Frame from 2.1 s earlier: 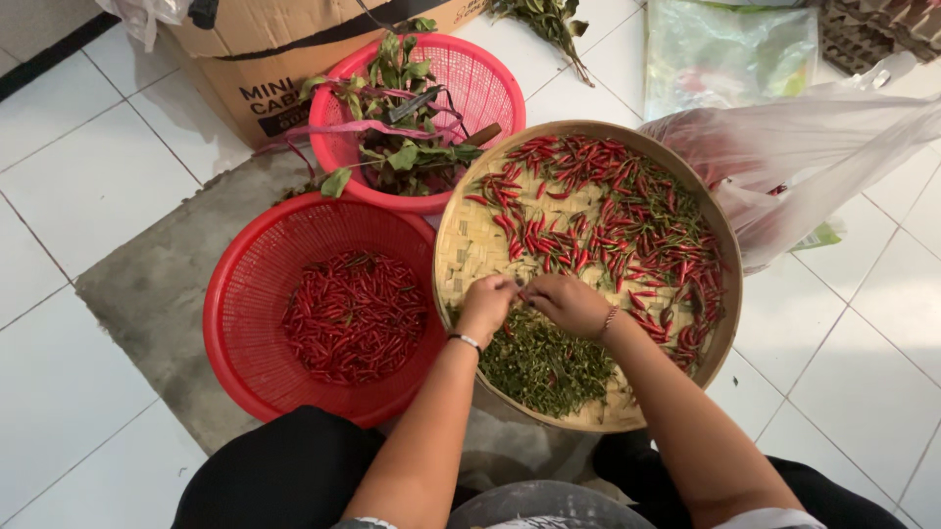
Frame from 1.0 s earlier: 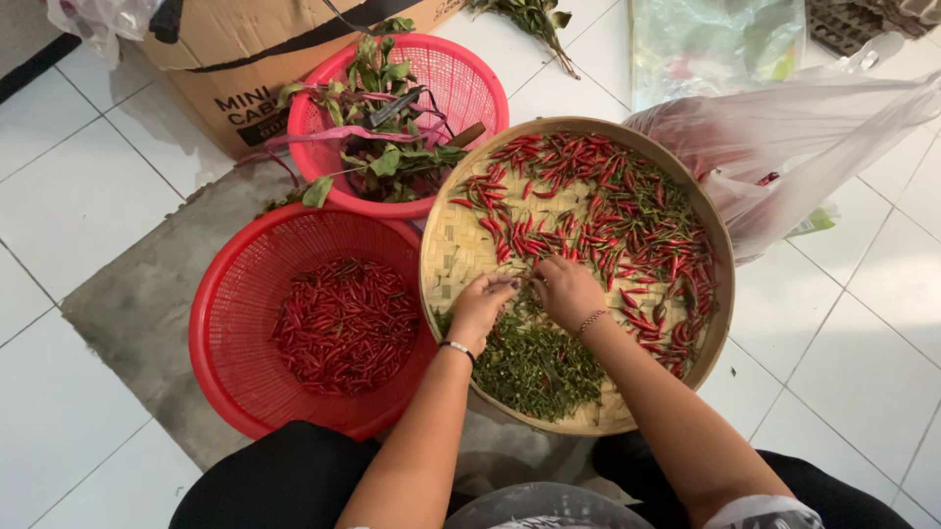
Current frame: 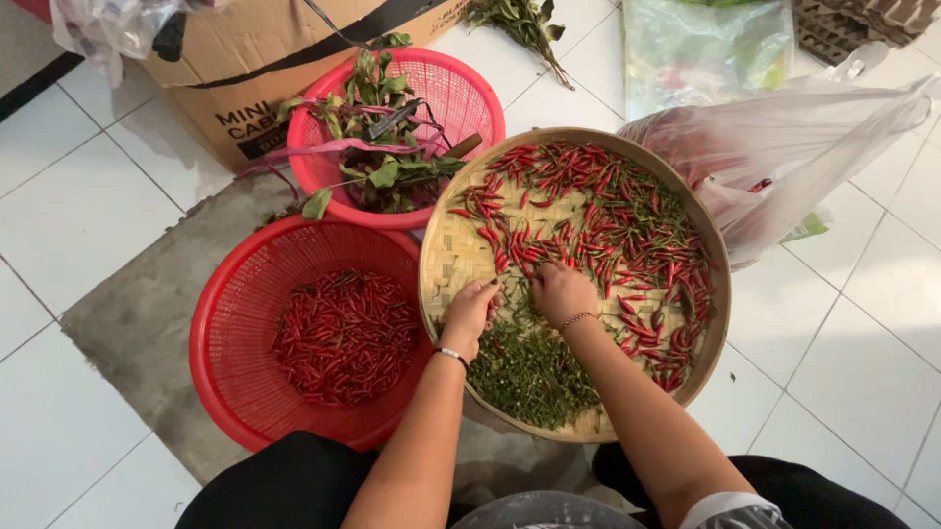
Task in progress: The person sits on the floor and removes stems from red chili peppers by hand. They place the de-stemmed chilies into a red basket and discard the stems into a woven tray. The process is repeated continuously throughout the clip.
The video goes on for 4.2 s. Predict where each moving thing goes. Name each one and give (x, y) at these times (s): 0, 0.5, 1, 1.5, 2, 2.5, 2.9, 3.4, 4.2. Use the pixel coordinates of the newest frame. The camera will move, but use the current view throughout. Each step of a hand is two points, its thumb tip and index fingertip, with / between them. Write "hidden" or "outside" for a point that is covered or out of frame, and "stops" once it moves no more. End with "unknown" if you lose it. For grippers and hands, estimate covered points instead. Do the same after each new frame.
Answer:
left hand: (495, 282)/(496, 301) (505, 294)/(505, 298) (512, 291)/(518, 293) (503, 291)/(514, 285) (508, 275)/(512, 285) (497, 277)/(504, 287) (482, 280)/(490, 286) (507, 288)/(511, 287) (480, 278)/(490, 287)
right hand: (533, 279)/(541, 278) (523, 309)/(524, 301) (536, 302)/(540, 302) (572, 265)/(563, 259) (524, 294)/(527, 283) (522, 301)/(514, 297) (555, 260)/(540, 257) (531, 287)/(536, 285) (530, 278)/(534, 274)

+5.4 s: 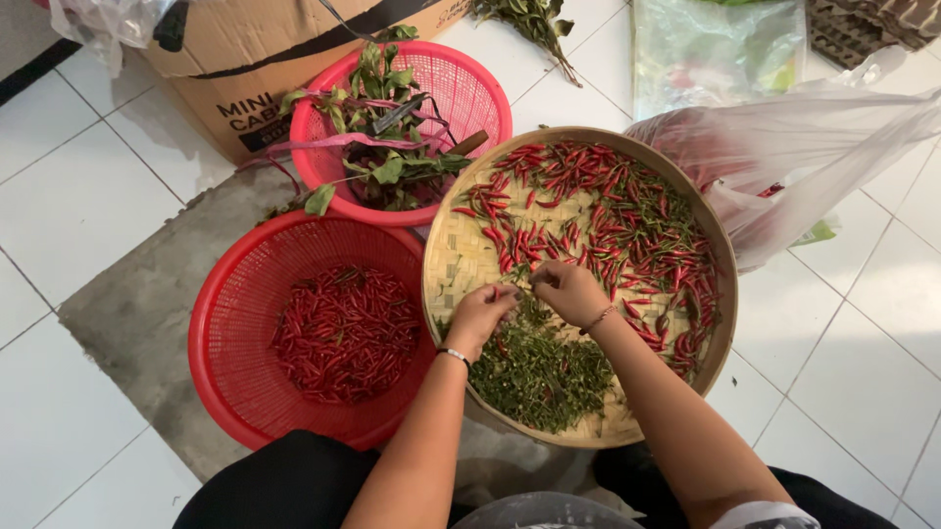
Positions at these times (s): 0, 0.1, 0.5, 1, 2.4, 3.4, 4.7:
handful of red chilies: (506, 313) (506, 315) (505, 321) (486, 312) (504, 302) (490, 325) hidden
left hand: (515, 297)/(518, 294) (524, 301)/(526, 296) (515, 302)/(520, 306) (486, 288)/(499, 287) (525, 305)/(525, 306) (500, 293)/(506, 287) (417, 280)/(412, 266)
right hand: (538, 289)/(536, 282) (535, 292)/(531, 290) (541, 294)/(539, 298) (536, 268)/(535, 262) (534, 297)/(536, 306) (542, 264)/(545, 262) (505, 312)/(510, 314)

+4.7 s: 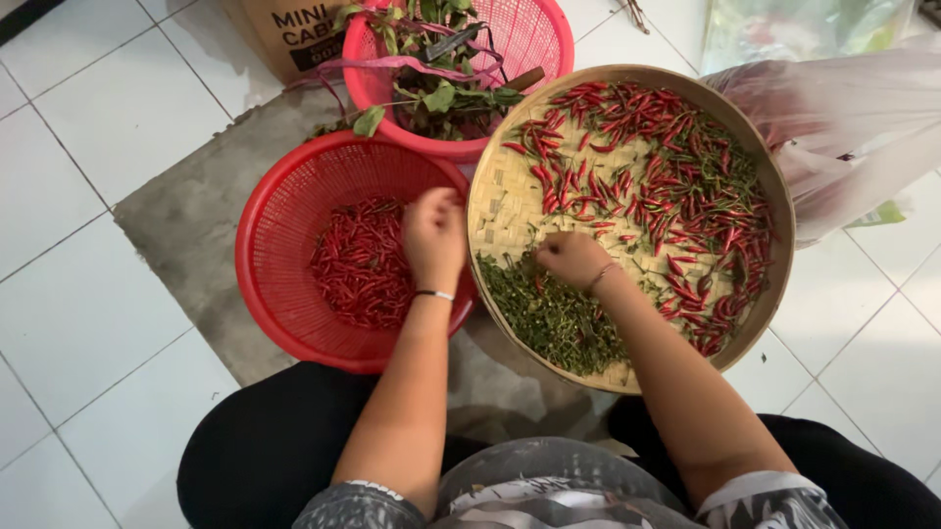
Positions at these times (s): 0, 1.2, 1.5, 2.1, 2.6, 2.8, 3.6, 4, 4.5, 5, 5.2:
handful of red chilies: hidden hidden hidden (574, 241) (543, 246) (546, 247) (565, 250) (554, 250) stops
left hand: (453, 211)/(449, 195) (527, 212)/(532, 217) (527, 231)/(532, 226) (573, 247)/(572, 243) (551, 245)/(559, 240) (555, 246)/(561, 240) (574, 249)/(572, 250) (563, 236)/(572, 232) (555, 238)/(568, 246) stops
right hand: (538, 255)/(541, 259) (602, 212)/(602, 209) (577, 229)/(582, 215) (583, 244)/(584, 244) (605, 229)/(603, 225) (589, 231)/(592, 224) (582, 236)/(580, 235) (626, 250)/(627, 246) (599, 238)/(598, 234) (584, 226)/(579, 222) (577, 236)/(572, 233)

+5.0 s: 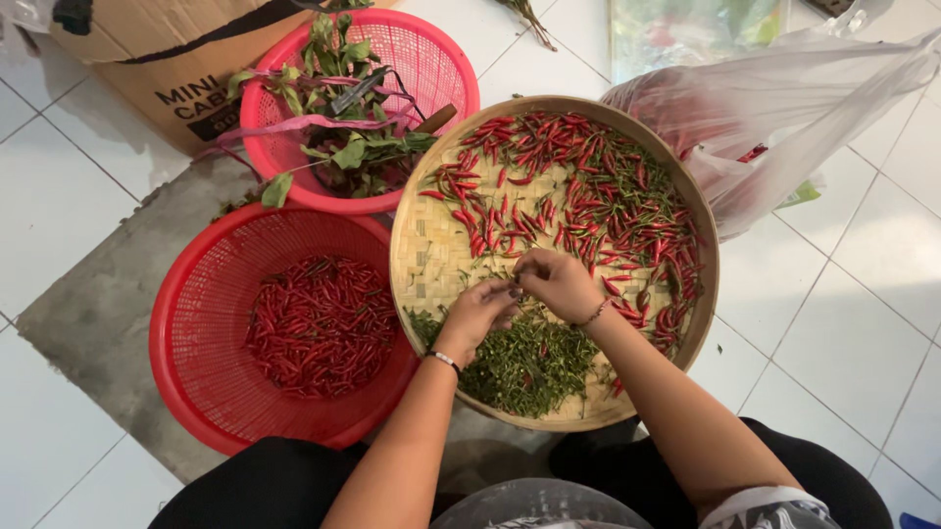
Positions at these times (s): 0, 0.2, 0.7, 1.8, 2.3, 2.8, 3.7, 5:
handful of red chilies: (506, 309) (502, 308) (487, 311) (483, 303) (479, 304) (484, 296) (497, 300) (471, 305)
left hand: (507, 291)/(513, 287) (503, 293)/(510, 292) (492, 290)/(500, 288) (483, 281)/(489, 282) (477, 287)/(485, 289) (493, 281)/(499, 280) (507, 298)/(510, 297) (476, 282)/(480, 283)
right hand: (521, 277)/(517, 273) (517, 286)/(513, 283) (527, 260)/(532, 254) (503, 289)/(501, 284) (539, 252)/(545, 251) (509, 299)/(512, 296) (513, 281)/(510, 285) (514, 309)/(504, 308)

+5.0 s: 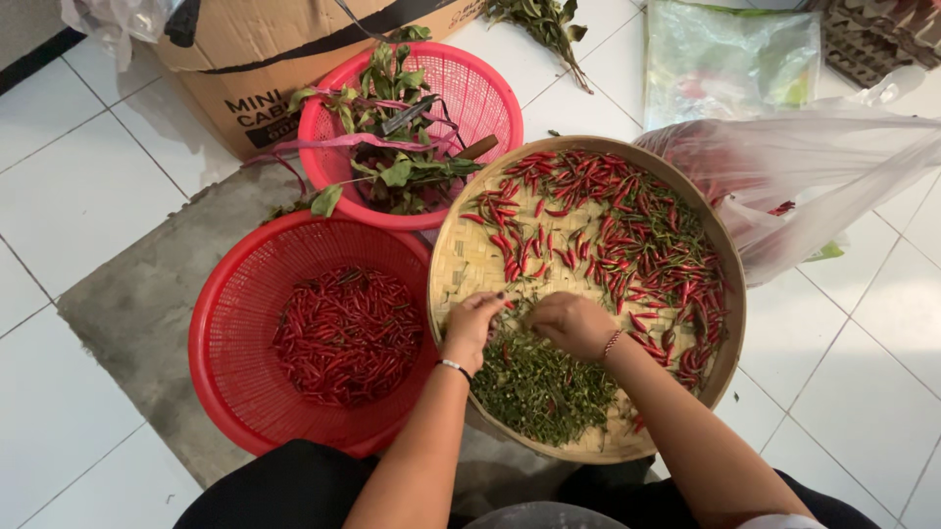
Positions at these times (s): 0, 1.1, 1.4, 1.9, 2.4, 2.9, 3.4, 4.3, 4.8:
handful of red chilies: (494, 320) (486, 300) (480, 306) (489, 318) hidden hidden hidden hidden hidden
handful of red chilies: hidden hidden hidden hidden hidden (510, 294) (489, 300) (508, 321) (499, 323)
left hand: (501, 298)/(504, 299) (494, 286)/(498, 285) (470, 281)/(478, 292) (486, 288)/(492, 298) (367, 288)/(369, 282) (517, 298)/(513, 289) (495, 298)/(500, 294) (508, 311)/(515, 310) (509, 318)/(514, 315)
right hand: (538, 327)/(529, 325) (515, 300)/(524, 310) (516, 254)/(525, 247) (509, 314)/(508, 307) (493, 257)/(503, 245) (519, 277)/(520, 278) (533, 278)/(539, 274) (530, 307)/(523, 308) (550, 297)/(551, 296)

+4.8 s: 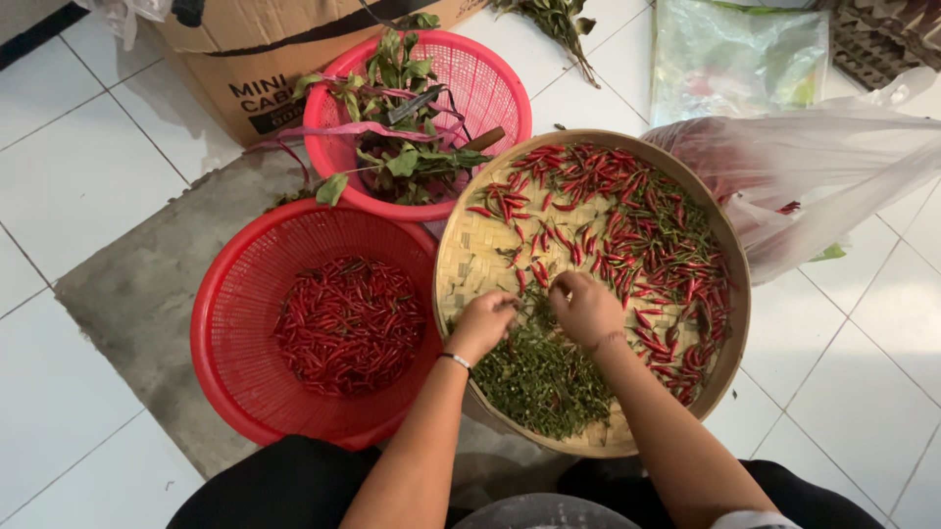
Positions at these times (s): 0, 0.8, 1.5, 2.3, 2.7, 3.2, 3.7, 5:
left hand: (514, 308)/(519, 306) (488, 289)/(496, 292) (492, 284)/(499, 281) (525, 307)/(525, 311) (522, 309)/(523, 309) (507, 294)/(514, 295) (502, 288)/(506, 289) (487, 286)/(494, 287)
right hand: (556, 288)/(557, 287) (547, 291)/(549, 285) (517, 268)/(525, 266) (535, 286)/(527, 295) (529, 297)/(529, 303) (536, 261)/(525, 256) (517, 302)/(514, 288) (575, 250)/(577, 251)

